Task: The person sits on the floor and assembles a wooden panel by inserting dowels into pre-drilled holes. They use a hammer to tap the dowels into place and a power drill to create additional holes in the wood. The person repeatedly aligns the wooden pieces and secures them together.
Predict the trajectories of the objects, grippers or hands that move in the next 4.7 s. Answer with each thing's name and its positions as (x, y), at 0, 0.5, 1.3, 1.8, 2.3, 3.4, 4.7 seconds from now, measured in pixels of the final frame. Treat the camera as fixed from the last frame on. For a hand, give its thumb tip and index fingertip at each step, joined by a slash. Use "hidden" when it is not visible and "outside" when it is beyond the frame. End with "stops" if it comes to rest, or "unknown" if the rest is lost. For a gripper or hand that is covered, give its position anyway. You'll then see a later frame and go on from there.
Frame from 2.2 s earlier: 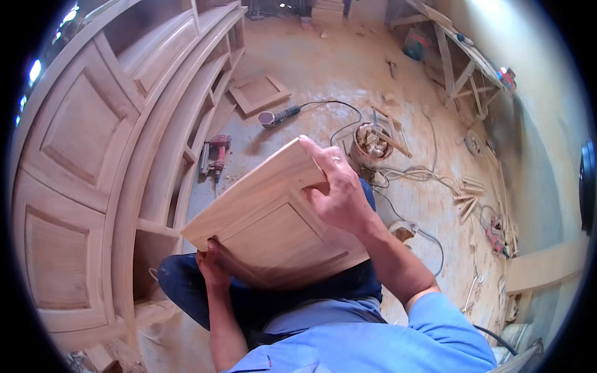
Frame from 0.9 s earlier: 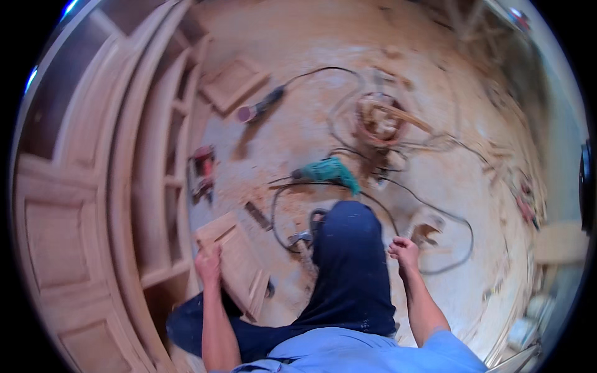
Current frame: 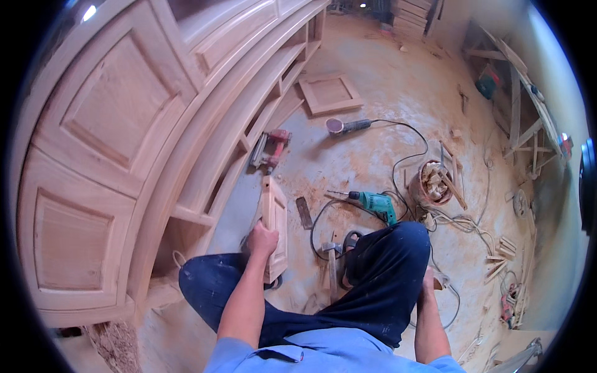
wooden cabinet door panel: (273, 227) (279, 215) (278, 231) (273, 233) (273, 238) (273, 227) (274, 229)
small wooden cabinet door panel: (330, 94) (330, 94) (330, 94) (329, 93) (355, 96) (368, 127) (371, 130)
angle grinder with sanding disc: (348, 126) (348, 126) (348, 126) (348, 126) (348, 126) (343, 154) (348, 154)
left hand: (272, 231)/(263, 222) (281, 231)/(273, 227) (278, 257)/(266, 257) (273, 259)/(262, 262) (270, 267)/(258, 264) (270, 252)/(262, 244) (277, 244)/(269, 237)
right hand: (414, 263)/(410, 263) (407, 207)/(405, 202) (311, 127)/(309, 125) (323, 123)/(324, 122) (355, 113)/(359, 108) (357, 137)/(353, 135) (361, 178)/(354, 175)

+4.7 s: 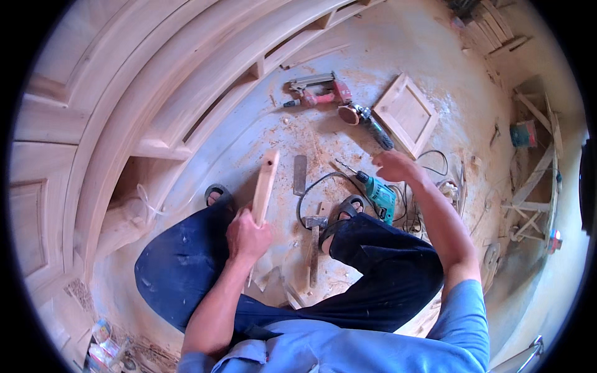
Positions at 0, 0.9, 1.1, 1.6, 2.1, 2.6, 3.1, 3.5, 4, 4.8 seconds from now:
wooden cabinet door panel: (262, 200) (258, 197) (260, 198) (277, 179) (323, 172) (304, 186) (284, 202) (271, 212) (273, 204) (275, 218)
reddish bucket of scraps: (445, 197) (445, 197) (445, 197) (445, 197) (445, 197) (445, 197) (445, 197) (445, 197) (445, 197) (431, 202)
left hand: (262, 222)/(254, 208) (263, 241)/(253, 228) (266, 230)/(257, 223) (280, 209)/(273, 207) (326, 204)/(320, 198) (362, 220)/(355, 193) (289, 219)/(273, 202) (271, 233)/(259, 224) (263, 228)/(259, 210) (273, 245)/(261, 229)
right hand: (382, 173)/(375, 164) (309, 127)/(309, 107) (315, 137)/(307, 106) (286, 196)/(278, 197) (297, 234)/(292, 225) (298, 246)/(294, 234) (275, 262)/(268, 246) (443, 327)/(452, 318) (354, 305)/(353, 302) (420, 210)/(421, 214)

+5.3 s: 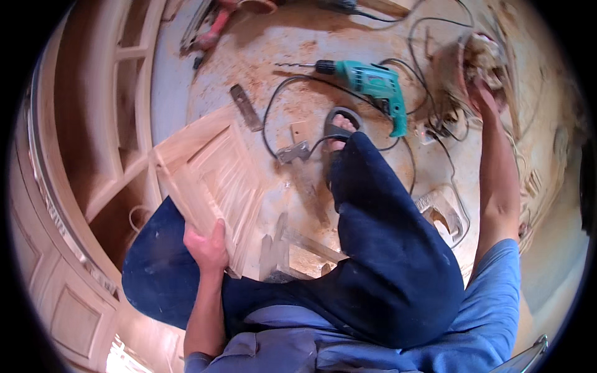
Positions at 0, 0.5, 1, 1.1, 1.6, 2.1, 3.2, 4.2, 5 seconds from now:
wooden cabinet door panel: (213, 185) (190, 154) (189, 153) (187, 151) (180, 145) (200, 174) (215, 174) (207, 188) (213, 188)
hammer with wooden handle: (304, 175) (304, 175) (304, 175) (304, 175) (304, 175) (304, 175) (304, 175) (313, 168) (169, 195)
thin wooden dowel: hidden hidden hidden (417, 206) (420, 208) (456, 194) (182, 158) (192, 148) hidden
left hand: (219, 220)/(203, 209) (195, 211)/(186, 196) (195, 208)/(186, 199) (194, 208)/(186, 201) (197, 203)/(191, 201) (208, 200)/(201, 201) (244, 215)/(222, 191) (225, 221)/(206, 202) (222, 208)/(216, 196)
right hand: (465, 82)/(471, 87) (430, 245)/(429, 244) (415, 205)/(415, 201) (420, 208)/(419, 205) (420, 210)/(420, 208) (461, 208)/(464, 201) (195, 168)/(190, 153) (311, 176)/(321, 166) (207, 201)/(210, 184)

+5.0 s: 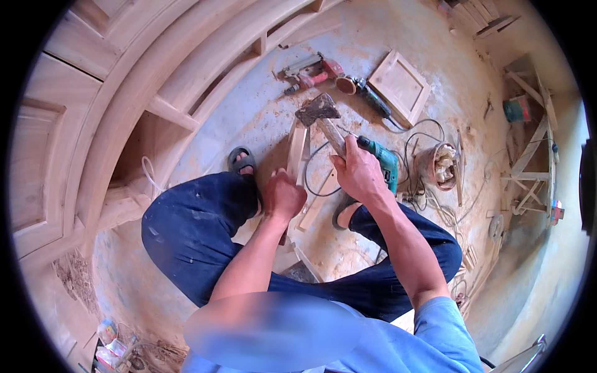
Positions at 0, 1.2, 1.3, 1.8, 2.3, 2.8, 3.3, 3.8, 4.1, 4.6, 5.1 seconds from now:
wooden cabinet door panel: (294, 168) (297, 158) (301, 155) (312, 156) (393, 198) hidden hidden hidden hidden hidden hidden
hammer with wooden handle: (332, 135) (328, 201) (318, 221) (314, 233) stops
thin wooden dowel: hidden (312, 117) (319, 115) (327, 108) (486, 160) hidden hidden hidden hidden hidden hidden
wooden frame saw: (460, 168) (460, 168) (460, 168) (460, 168) (460, 168) (460, 168) (460, 168) (460, 168) (451, 182) (480, 176) (551, 176)
left hand: (292, 185)/(286, 177) (296, 183)/(287, 177) (300, 183)/(291, 175) (319, 178)/(304, 163) (397, 264)/(421, 216) unknown
right hand: (336, 158)/(347, 150) (313, 202)/(315, 206) (307, 221)/(308, 223) (311, 213)/(306, 178) (420, 274)/(439, 225) (540, 300)/(574, 152) unknown

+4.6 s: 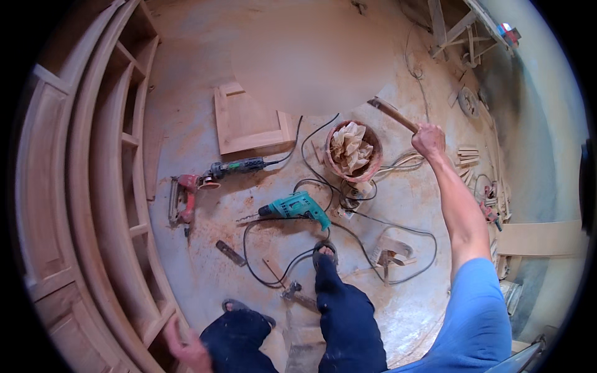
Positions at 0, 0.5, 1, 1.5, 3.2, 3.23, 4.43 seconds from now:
wooden frame saw: (396, 117) outside hidden hidden hidden hidden hidden
left hand: (195, 327)/(183, 314) outside unknown
right hand: (420, 133)/(418, 131) (489, 351)/(499, 347) unknown

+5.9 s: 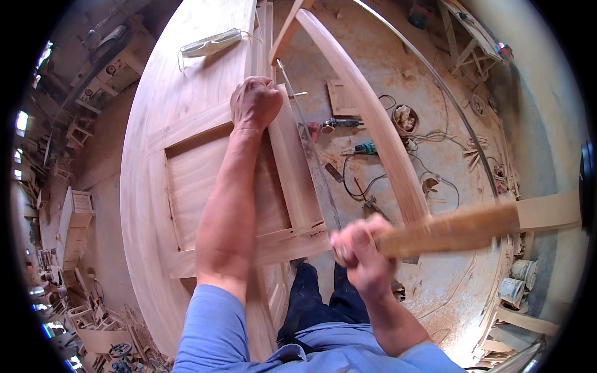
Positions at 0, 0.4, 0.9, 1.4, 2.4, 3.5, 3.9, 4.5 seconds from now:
wooden cabinet door panel: (238, 188) (235, 188) (235, 188) (235, 190) (226, 189) (160, 204) (160, 204) hidden
wooden frame saw: (375, 121) (368, 117) (376, 145) (368, 135) (407, 221) (455, 175) (448, 132) (417, 125)
left hand: (269, 88)/(271, 92) (269, 86)/(269, 90) (268, 88)/(269, 95) (267, 85)/(268, 90) (276, 97)/(269, 98) (246, 134)/(253, 98) (356, 159)/(356, 147) (348, 162)/(347, 157)
right hand: (357, 239)/(359, 245) (347, 242)/(351, 248) (352, 266)/(354, 273) (348, 254)/(351, 260) (405, 260)/(408, 268) (448, 198)/(449, 205) (449, 146)/(452, 150) (421, 135)/(423, 131)

